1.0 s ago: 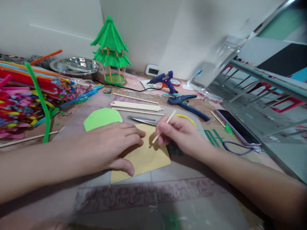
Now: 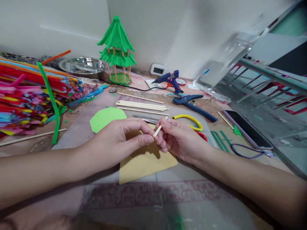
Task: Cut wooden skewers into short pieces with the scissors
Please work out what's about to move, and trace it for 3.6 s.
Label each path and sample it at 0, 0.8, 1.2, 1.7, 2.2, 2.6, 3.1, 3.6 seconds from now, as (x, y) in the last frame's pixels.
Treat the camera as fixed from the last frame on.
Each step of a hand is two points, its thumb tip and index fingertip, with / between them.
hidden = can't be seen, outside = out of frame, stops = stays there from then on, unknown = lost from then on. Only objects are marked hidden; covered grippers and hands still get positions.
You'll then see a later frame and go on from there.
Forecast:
short wooden skewer piece: (160, 127) (163, 125) (116, 78) (124, 84) (121, 85) (119, 87) stops
wooden skewer: (141, 98) (141, 98) (141, 98) (141, 98) (141, 98) (141, 98) (143, 98) (195, 89)
left hand: (156, 137)/(157, 148) (153, 138)/(153, 142) (114, 84)/(112, 88) (123, 89)/(123, 83) (118, 89)/(117, 83) (111, 81)/(111, 84) (129, 95)/(129, 98) (162, 120)/(156, 121)
right hand: (159, 121)/(157, 133) (152, 126)/(153, 131) (158, 116)/(154, 118) (157, 119)/(151, 124) (155, 121)/(150, 126) (156, 122)/(149, 127) (155, 127)/(149, 130) (191, 89)/(182, 90)

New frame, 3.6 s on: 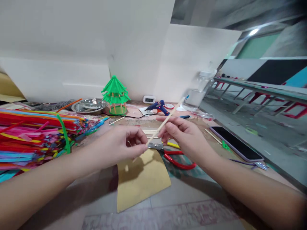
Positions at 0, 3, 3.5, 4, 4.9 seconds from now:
wooden skewer: (164, 123) (117, 112) (127, 128) (134, 133) (136, 134)
left hand: (147, 146)/(144, 147) (122, 122)/(133, 87) (130, 133)/(138, 93) (135, 139)/(145, 107) (138, 141)/(147, 113)
right hand: (163, 123)/(158, 123) (168, 169)/(158, 150) (181, 166)/(153, 152) (160, 173)/(151, 152) (172, 173)/(153, 149)

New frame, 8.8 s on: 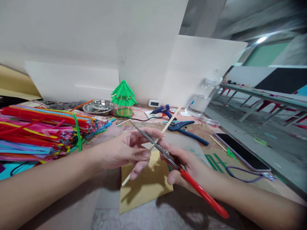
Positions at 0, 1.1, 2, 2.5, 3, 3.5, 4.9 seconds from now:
wooden skewer: (153, 146) (143, 135) (150, 143) (152, 149) (155, 145) (160, 171) (163, 151)
wooden skewer offcut: hidden (161, 124) (190, 129) (208, 133) stops
red and yellow handled scissors: (169, 158) (164, 142) stops
left hand: (151, 155)/(162, 137) (146, 137)/(156, 126) (157, 145)/(164, 121) (156, 145)/(161, 138) (157, 145)/(155, 143) (160, 153)/(156, 149) (149, 183)/(154, 173)
right hand: (161, 179)/(160, 165) (174, 138)/(170, 129) (194, 127)/(195, 130) (166, 154)/(160, 141) (162, 160)/(160, 163) (151, 159)/(147, 151) (156, 153)/(159, 160)

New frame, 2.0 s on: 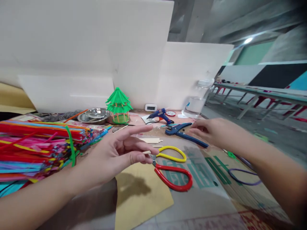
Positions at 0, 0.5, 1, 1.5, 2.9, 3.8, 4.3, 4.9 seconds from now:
wooden skewer: (141, 153) (144, 160) (149, 153) (158, 180) (160, 158) (161, 158) (160, 159) (160, 165)
wooden skewer offcut: (188, 132) (207, 134) stops
left hand: (150, 155)/(155, 128) (149, 155)/(153, 147) (151, 154)/(149, 151) (156, 161)/(152, 157) (146, 195)/(152, 183) stops
right hand: (190, 130)/(192, 133) (163, 162)/(155, 148) (159, 169)/(156, 173) (149, 168)/(145, 159) (153, 160)/(156, 168) (153, 163)/(157, 169) (154, 164)/(157, 170) (152, 166)/(155, 172)

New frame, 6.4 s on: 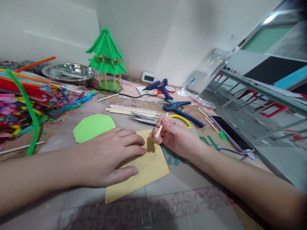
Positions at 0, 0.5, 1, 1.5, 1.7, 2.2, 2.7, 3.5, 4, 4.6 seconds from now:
wooden skewer: (161, 127) (152, 145) (150, 147) (150, 143) (150, 142) (124, 100) (112, 97) stops
wooden skewer: hidden hidden hidden hidden hidden hidden hidden (134, 114) (154, 96) (168, 113)
left hand: (136, 171)/(145, 157) (147, 167)/(141, 158) (143, 156)/(137, 159) (140, 153)/(138, 159) (141, 152)/(135, 158) (115, 106)/(109, 110) (105, 97)/(102, 99) (118, 112)/(115, 116) (122, 103)/(121, 111) (137, 127)/(137, 132)
right hand: (160, 117)/(159, 128) (142, 151)/(143, 152) (148, 152)/(138, 153) (173, 130)/(159, 136) (173, 125)/(166, 133) (151, 128)/(152, 136) (153, 128)/(152, 135) (175, 133)/(162, 124) (169, 121)/(162, 108) (207, 95)/(192, 98)

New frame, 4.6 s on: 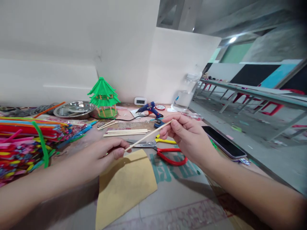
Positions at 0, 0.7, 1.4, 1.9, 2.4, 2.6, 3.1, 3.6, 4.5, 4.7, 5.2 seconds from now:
wooden skewer: (148, 135) (149, 137) (142, 144) (141, 143) (139, 145) (139, 147) (144, 146) (138, 153) (121, 131) (115, 117) (120, 125)
red and yellow handled scissors: (154, 145) (154, 145) (154, 145) (154, 145) (154, 145) (154, 145) (154, 145) (154, 145) (154, 145) (159, 126) (145, 145)
left hand: (126, 150)/(128, 154) (128, 154)/(124, 160) (130, 154)/(136, 156) (130, 156)/(139, 152) (130, 158)/(139, 151) (132, 159)/(136, 156) (131, 158)/(135, 161) (135, 163)/(138, 163) (122, 138)/(127, 122) (116, 126)/(116, 123) (118, 128)/(116, 137)
right hand: (170, 120)/(163, 122) (165, 127)/(160, 127) (162, 127)/(162, 128) (161, 128)/(160, 128) (158, 130)/(159, 130) (160, 131)/(160, 132) (163, 135)/(160, 135) (161, 135)/(157, 137) (165, 146)/(154, 140) (160, 139)/(156, 131) (143, 174)/(141, 147)

